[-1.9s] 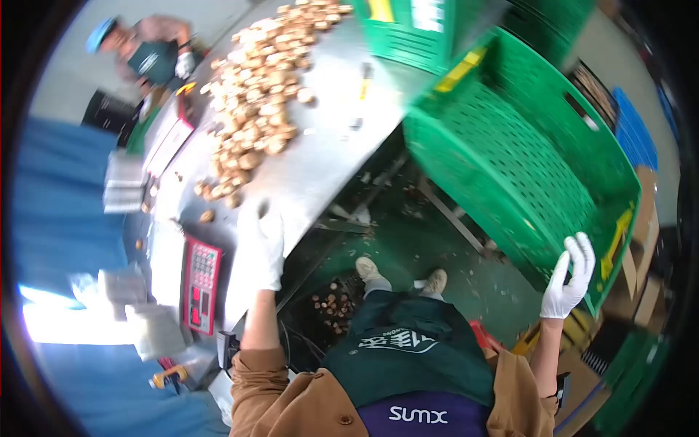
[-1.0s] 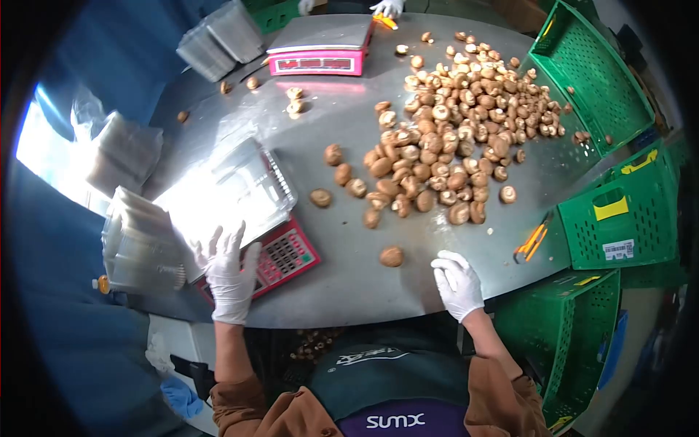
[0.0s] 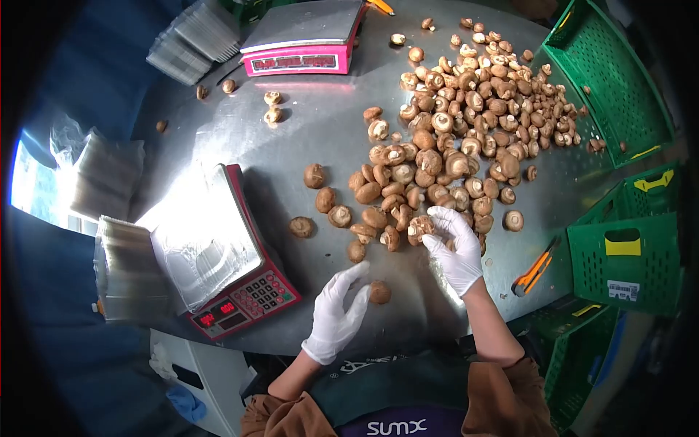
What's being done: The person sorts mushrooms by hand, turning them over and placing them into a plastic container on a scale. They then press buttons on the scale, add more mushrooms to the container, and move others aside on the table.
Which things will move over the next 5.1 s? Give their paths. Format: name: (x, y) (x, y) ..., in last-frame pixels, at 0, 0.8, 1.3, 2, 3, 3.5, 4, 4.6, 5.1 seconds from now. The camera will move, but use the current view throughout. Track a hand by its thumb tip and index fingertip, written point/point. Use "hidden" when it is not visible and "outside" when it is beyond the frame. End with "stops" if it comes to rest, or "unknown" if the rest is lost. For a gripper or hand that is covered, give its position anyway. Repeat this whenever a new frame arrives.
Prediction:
pile of mushrooms: (464, 131) (464, 131) (457, 140) (464, 139) (466, 126) (454, 132) (449, 135) (462, 129) (439, 124)
left hand: (368, 294)/(363, 267) (327, 346)/(318, 320) (372, 202)/(343, 179) (440, 164)/(446, 141) (342, 316)/(339, 306) (404, 252)/(407, 243) (413, 224)/(415, 216) (454, 239)/(452, 203) (440, 254)/(427, 202)
right hand: (420, 239)/(430, 215) (412, 290)/(408, 281) (470, 232)/(498, 208) (459, 226)/(488, 197) (460, 142)/(466, 129) (569, 117)/(577, 123) (559, 114)/(560, 115) (511, 97)/(513, 100) (436, 136)/(445, 110)

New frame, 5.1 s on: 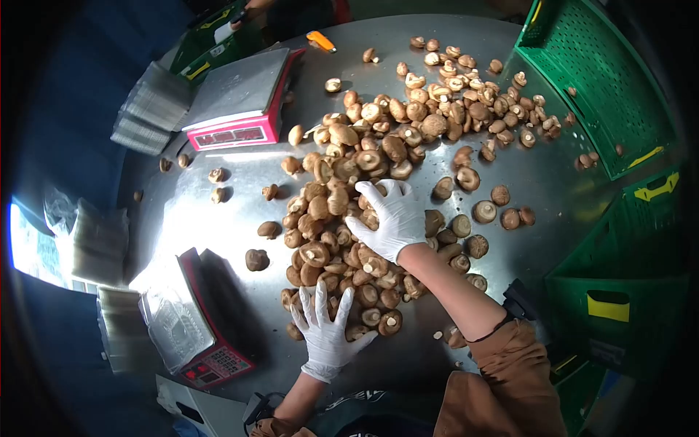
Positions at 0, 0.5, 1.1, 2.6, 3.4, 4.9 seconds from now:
pile of mushrooms: (377, 186) (353, 216) (354, 218) (339, 232) (345, 240) hidden
left hand: (373, 335)/(350, 290) (340, 352)/(309, 312) (320, 355)/(295, 326) (331, 388)/(326, 367) (291, 323)/(277, 305) (250, 424)/(236, 424)
right hand: (352, 220)/(361, 187) (334, 276)/(333, 244) (339, 202)/(346, 176) (329, 275)/(322, 265) (339, 280)/(337, 262) (236, 411)/(242, 403)

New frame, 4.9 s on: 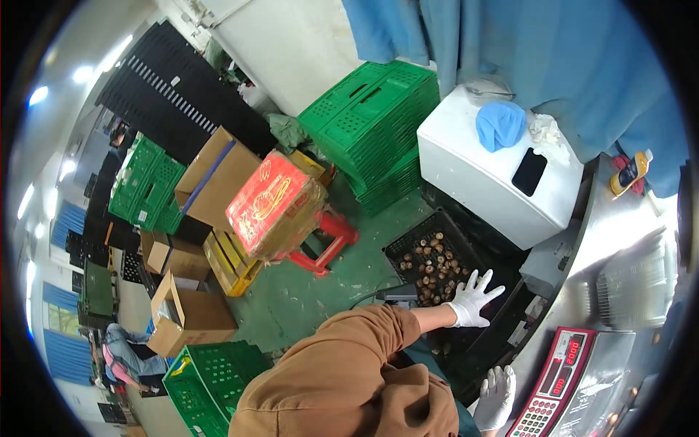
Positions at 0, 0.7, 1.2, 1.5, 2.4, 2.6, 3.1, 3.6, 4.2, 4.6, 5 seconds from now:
left hand: (484, 314)/(497, 287) (406, 315)/(412, 307) (472, 356)/(463, 350) (477, 430)/(480, 429) outside outside outside outside outside stops
right hand: (512, 381)/(509, 366) (404, 360)/(408, 351) (451, 376)/(455, 372) (433, 433)/(437, 429) outside outside outside outside outside outside outside

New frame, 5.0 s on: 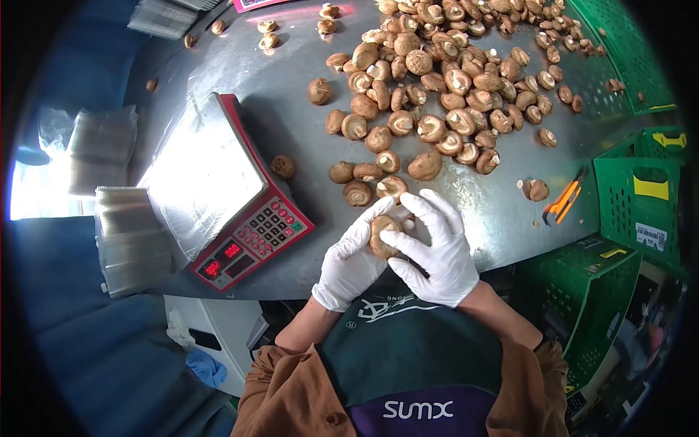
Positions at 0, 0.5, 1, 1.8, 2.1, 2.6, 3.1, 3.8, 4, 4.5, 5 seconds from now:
blemished pale-capped mushroom: (383, 235) (387, 237) (389, 237) (329, 258) (338, 261) (355, 266) hidden hidden hidden hidden hidden
brown mushroom: (443, 208) (448, 212) (448, 212) (448, 212) (442, 218) (468, 203) hidden hidden hidden hidden hidden
brown mushroom: (401, 216) (401, 216) (401, 216) (401, 216) (402, 218) (367, 236) hidden hidden hidden hidden hidden
brown mushroom with white stem: (391, 189) (391, 189) (391, 189) (391, 189) (391, 189) (391, 189) (396, 199) (404, 217) (396, 223) (385, 218) (386, 216)
large brown mushroom: (425, 165) (425, 165) (425, 165) (425, 165) (425, 165) (425, 165) (422, 166) (437, 232) (426, 234) (412, 233) (412, 232)
left hand: (363, 225)/(393, 198) (367, 227)/(394, 203) (372, 227)/(396, 203) (317, 227)/(334, 234) (401, 235)/(406, 201) (358, 239)/(370, 212) (390, 199)/(390, 175) (416, 236)/(392, 203) (352, 245)/(348, 217) (283, 250)/(278, 216) (284, 250)/(277, 212)
right hand: (393, 261)/(389, 233) (395, 262)/(396, 240) (397, 260)/(401, 242) (467, 216)/(463, 210) (431, 229)/(435, 198) (480, 199)/(450, 192) (432, 184)/(426, 151) (415, 207)/(401, 197) (410, 206)/(393, 204) (398, 202)/(382, 201) (401, 201)/(386, 200)

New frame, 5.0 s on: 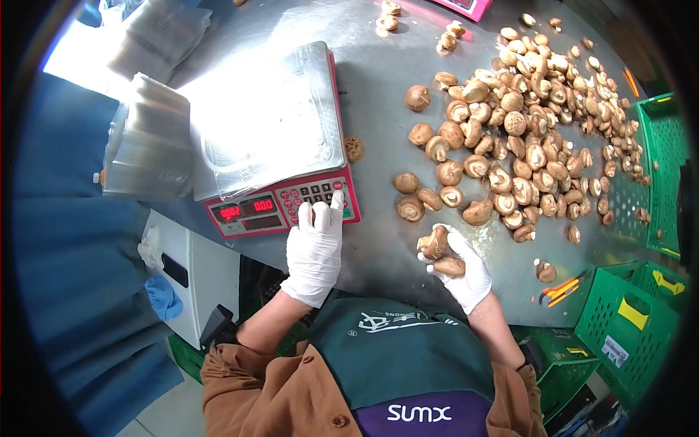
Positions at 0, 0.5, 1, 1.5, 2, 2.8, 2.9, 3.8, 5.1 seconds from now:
brown mushroom with white stem: (434, 243) (451, 254) (456, 251) hidden hidden hidden hidden hidden hidden
large brown mushroom: (449, 267) (465, 277) (488, 270) (494, 277) (474, 296) (405, 297) (394, 288) hidden hidden
brown mushroom: (476, 166) (476, 166) (474, 188) (470, 250) (459, 259) (382, 271) (374, 260) hidden hidden
left hand: (324, 231)/(337, 192) (439, 195)/(448, 171) (461, 207)/(476, 168) (457, 256)/(460, 235) (449, 270)/(453, 261) (390, 281)/(397, 264) (380, 270)/(388, 248) (222, 122)/(212, 98) (517, 199)/(509, 188)
right hand: (453, 236)/(438, 228) (463, 253)/(461, 241) (467, 256)/(486, 235) (465, 274)/(486, 227) (459, 284)/(470, 239) (385, 291)/(383, 261) (377, 281)/(383, 230) (525, 215)/(520, 207) (538, 241)/(516, 227)

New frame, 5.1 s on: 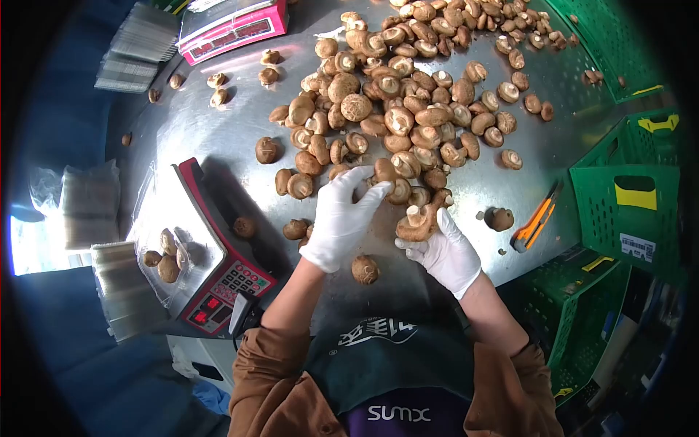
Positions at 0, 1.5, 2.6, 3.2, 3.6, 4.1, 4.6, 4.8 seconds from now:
round brown mushroom: hidden (398, 190) (295, 256) (324, 285) (311, 278) (311, 283) (321, 282) (237, 285)
left hand: (385, 188)/(375, 180) (394, 206)/(392, 178) (290, 272)/(294, 249) (329, 304)/(320, 275) (292, 291)/(313, 270) (312, 297)/(315, 277) (313, 293)/(322, 274) (232, 303)/(232, 271)
right hand: (445, 208)/(413, 208) (414, 176)/(404, 151) (353, 254)/(360, 239) (332, 283)/(328, 278) (377, 272)/(378, 274) (325, 296)/(325, 290) (366, 267)/(367, 267) (375, 272)/(379, 272)

